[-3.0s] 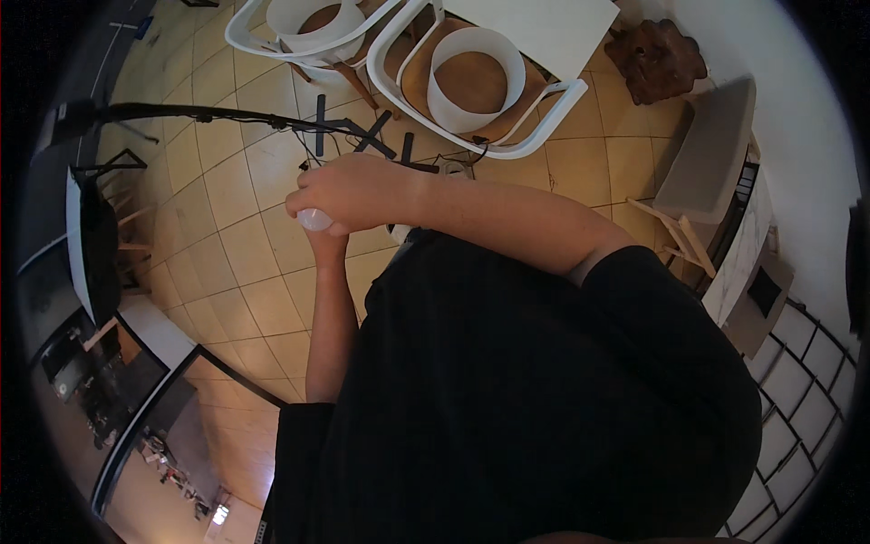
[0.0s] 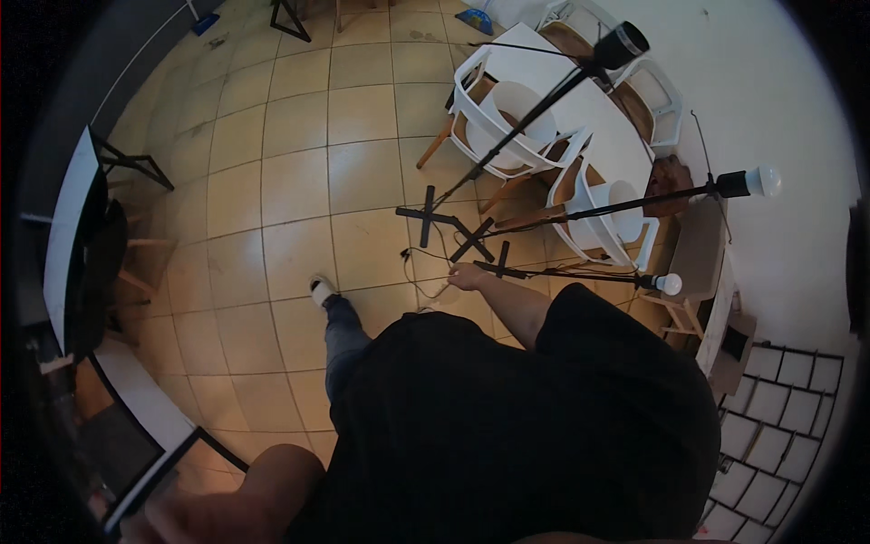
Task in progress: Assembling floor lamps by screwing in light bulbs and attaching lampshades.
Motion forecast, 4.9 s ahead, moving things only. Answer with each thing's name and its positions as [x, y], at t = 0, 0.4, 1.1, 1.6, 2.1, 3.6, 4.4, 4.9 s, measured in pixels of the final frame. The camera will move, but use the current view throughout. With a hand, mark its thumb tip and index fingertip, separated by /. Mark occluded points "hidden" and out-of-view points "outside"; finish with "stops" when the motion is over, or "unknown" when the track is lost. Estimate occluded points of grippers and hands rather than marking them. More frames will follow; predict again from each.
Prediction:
white light bulb: hidden hidden hidden [542, 123] [542, 123] [539, 93] [505, 109] [437, 93]
right hand: [448, 280]/[451, 272] [424, 275]/[431, 274] [421, 146]/[424, 155] [475, 112]/[468, 122] [544, 54]/[534, 50] [531, 94]/[543, 100] [495, 101]/[508, 128] [403, 87]/[452, 135]

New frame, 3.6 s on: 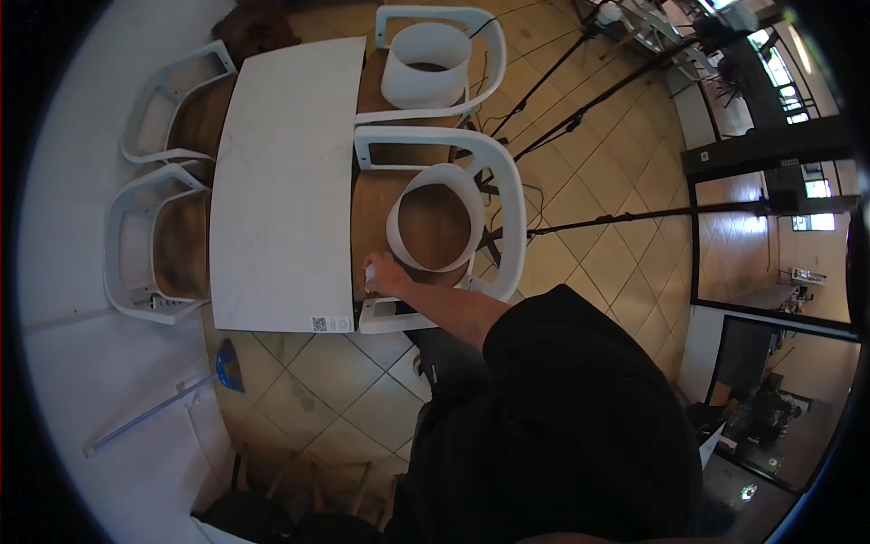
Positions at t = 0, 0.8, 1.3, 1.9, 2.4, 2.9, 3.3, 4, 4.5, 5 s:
white light bulb: [371, 276] [644, 288] [761, 315] [831, 181] [809, 148] [808, 151] [814, 157] stops
left hand: [402, 459]/[402, 462] [437, 381]/[434, 375] [772, 259]/[778, 249] [802, 198]/[788, 135] [795, 172]/[781, 146] [797, 168]/[787, 143] [793, 163]/[783, 145] [788, 166]/[781, 149] [785, 174]/[775, 154] [765, 178]/[756, 168]
right hand: [372, 284]/[368, 265] [640, 303]/[646, 272] [760, 332]/[758, 291] unknown

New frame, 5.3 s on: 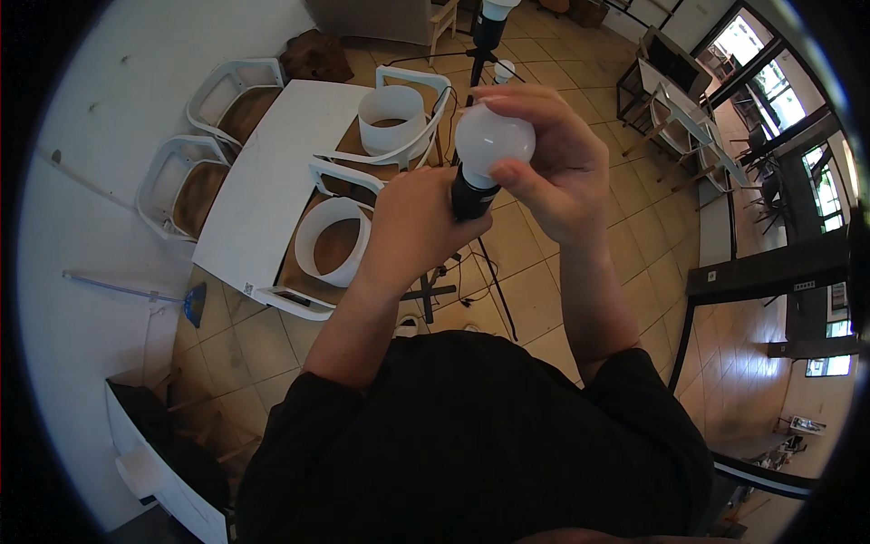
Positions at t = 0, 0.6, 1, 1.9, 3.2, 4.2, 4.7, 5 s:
white light bulb: [493, 141] [494, 138] [485, 138] [483, 143] [485, 133] [480, 141] [486, 184] [486, 184]
left hand: [483, 212]/[464, 200] [483, 210]/[460, 199] [480, 211]/[455, 195] [481, 211]/[458, 195] [496, 207]/[470, 185] [490, 205]/[472, 173] [489, 204]/[468, 170] [470, 228]/[439, 173]
right hand: [503, 172]/[489, 102] [541, 155]/[526, 78] [532, 158]/[506, 82] [538, 175]/[491, 86] [515, 163]/[486, 89] [478, 190]/[484, 100] [514, 212]/[560, 111] [550, 219]/[559, 175]

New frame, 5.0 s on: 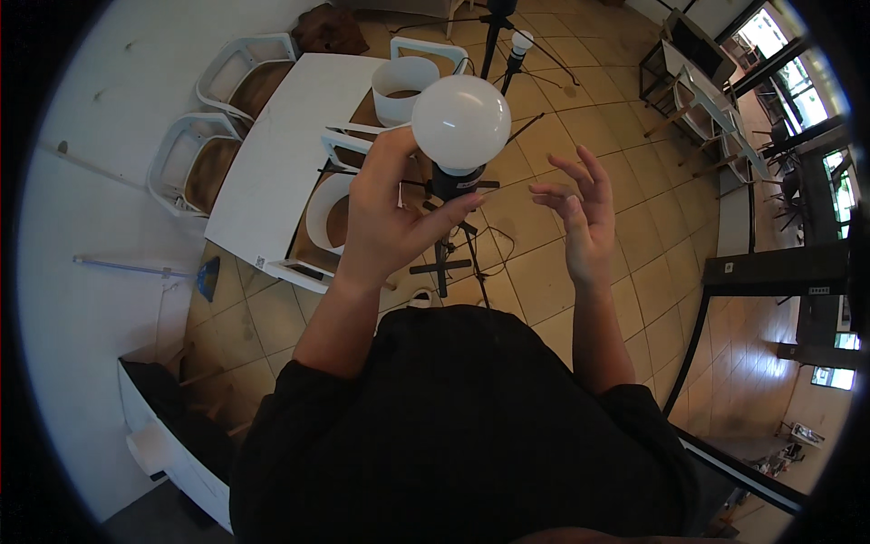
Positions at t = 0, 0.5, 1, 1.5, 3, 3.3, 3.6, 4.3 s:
white lampshade: [330, 214] [330, 214] [343, 214] [348, 210] [389, 455] [413, 440] [489, 415] [696, 326]
left hand: [480, 201]/[447, 140] [248, 223]/[256, 215] [366, 247]/[358, 243] [365, 243]/[363, 241] [326, 459]/[317, 456] [410, 474]/[408, 471] [444, 472]/[442, 465] [476, 483]/[475, 446]
right hand: [569, 195]/[581, 148] [517, 248]/[522, 220] [480, 262]/[488, 240] [463, 267]/[478, 238] [489, 387]/[475, 362] [486, 388]/[470, 384] [570, 382]/[558, 373] [745, 404]/[745, 401]

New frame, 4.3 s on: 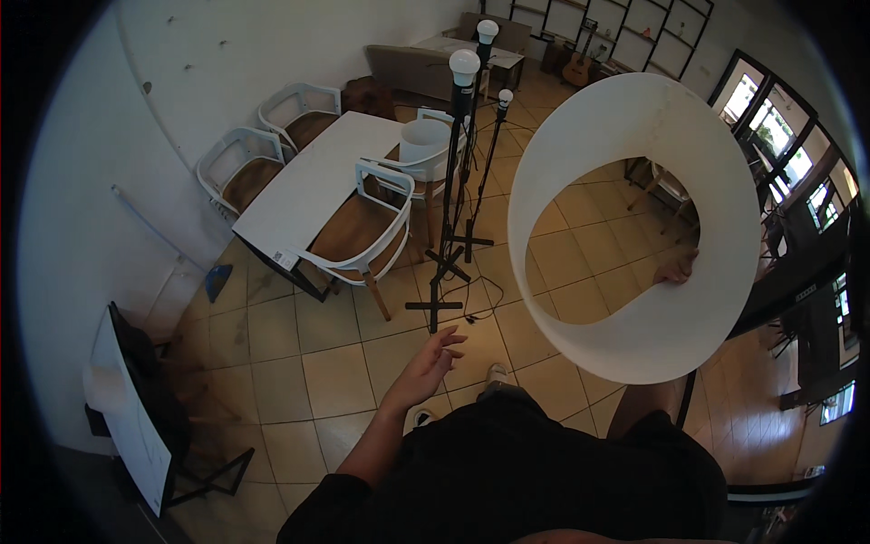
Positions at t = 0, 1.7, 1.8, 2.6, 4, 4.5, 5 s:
white lampshade: [633, 228] [475, 115] [465, 117] [430, 135] [409, 143] [388, 120] [429, 138]
left hand: [453, 354]/[455, 327] [360, 108]/[392, 120] [353, 107]/[386, 116] [341, 153]/[369, 141] [327, 170]/[352, 163] [361, 168]/[385, 169] [365, 142]/[374, 148]
right hand: [703, 263]/[695, 248] [547, 110]/[520, 105] [542, 110]/[517, 106] [523, 139]/[509, 140] [518, 123]/[504, 120] [503, 121]/[486, 119] [512, 133]/[498, 130]

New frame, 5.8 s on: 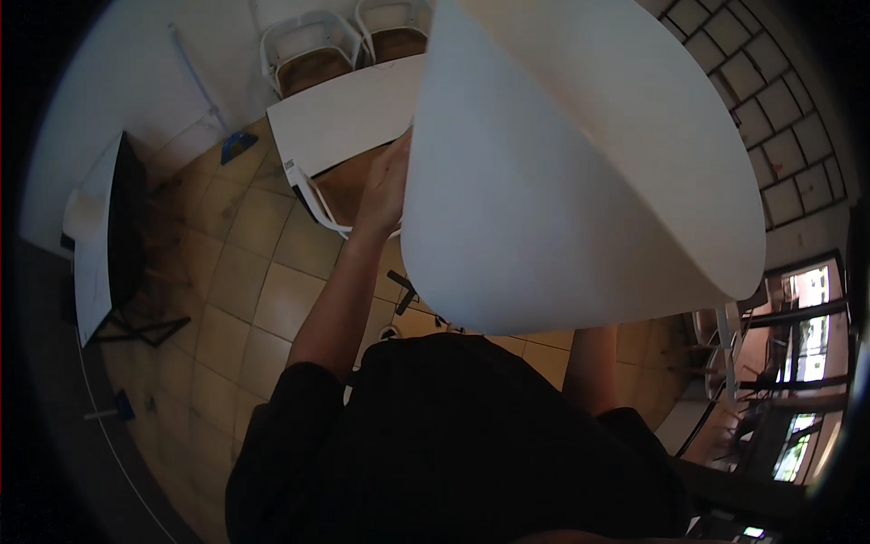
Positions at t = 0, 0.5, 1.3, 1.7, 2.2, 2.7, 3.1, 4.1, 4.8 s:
white lampshade: [578, 170] [513, 197] [431, 136] [433, 134] [423, 131] [434, 120] [440, 131] [431, 135] [417, 137]
left hand: [406, 148]/[430, 136] [370, 149]/[403, 129] [341, 213]/[366, 181] [328, 217]/[348, 184] [336, 322]/[348, 270] [337, 301]/[355, 271] [347, 308]/[368, 277] [350, 307]/[371, 253] [344, 305]/[352, 254]
right hand: [618, 238]/[594, 215] [611, 246]/[591, 232] [577, 206]/[564, 190] [578, 209]/[562, 184] [568, 220]/[550, 185] [578, 213]/[546, 182] [583, 203]/[555, 179] [570, 190]/[550, 166] [570, 193]/[550, 169]

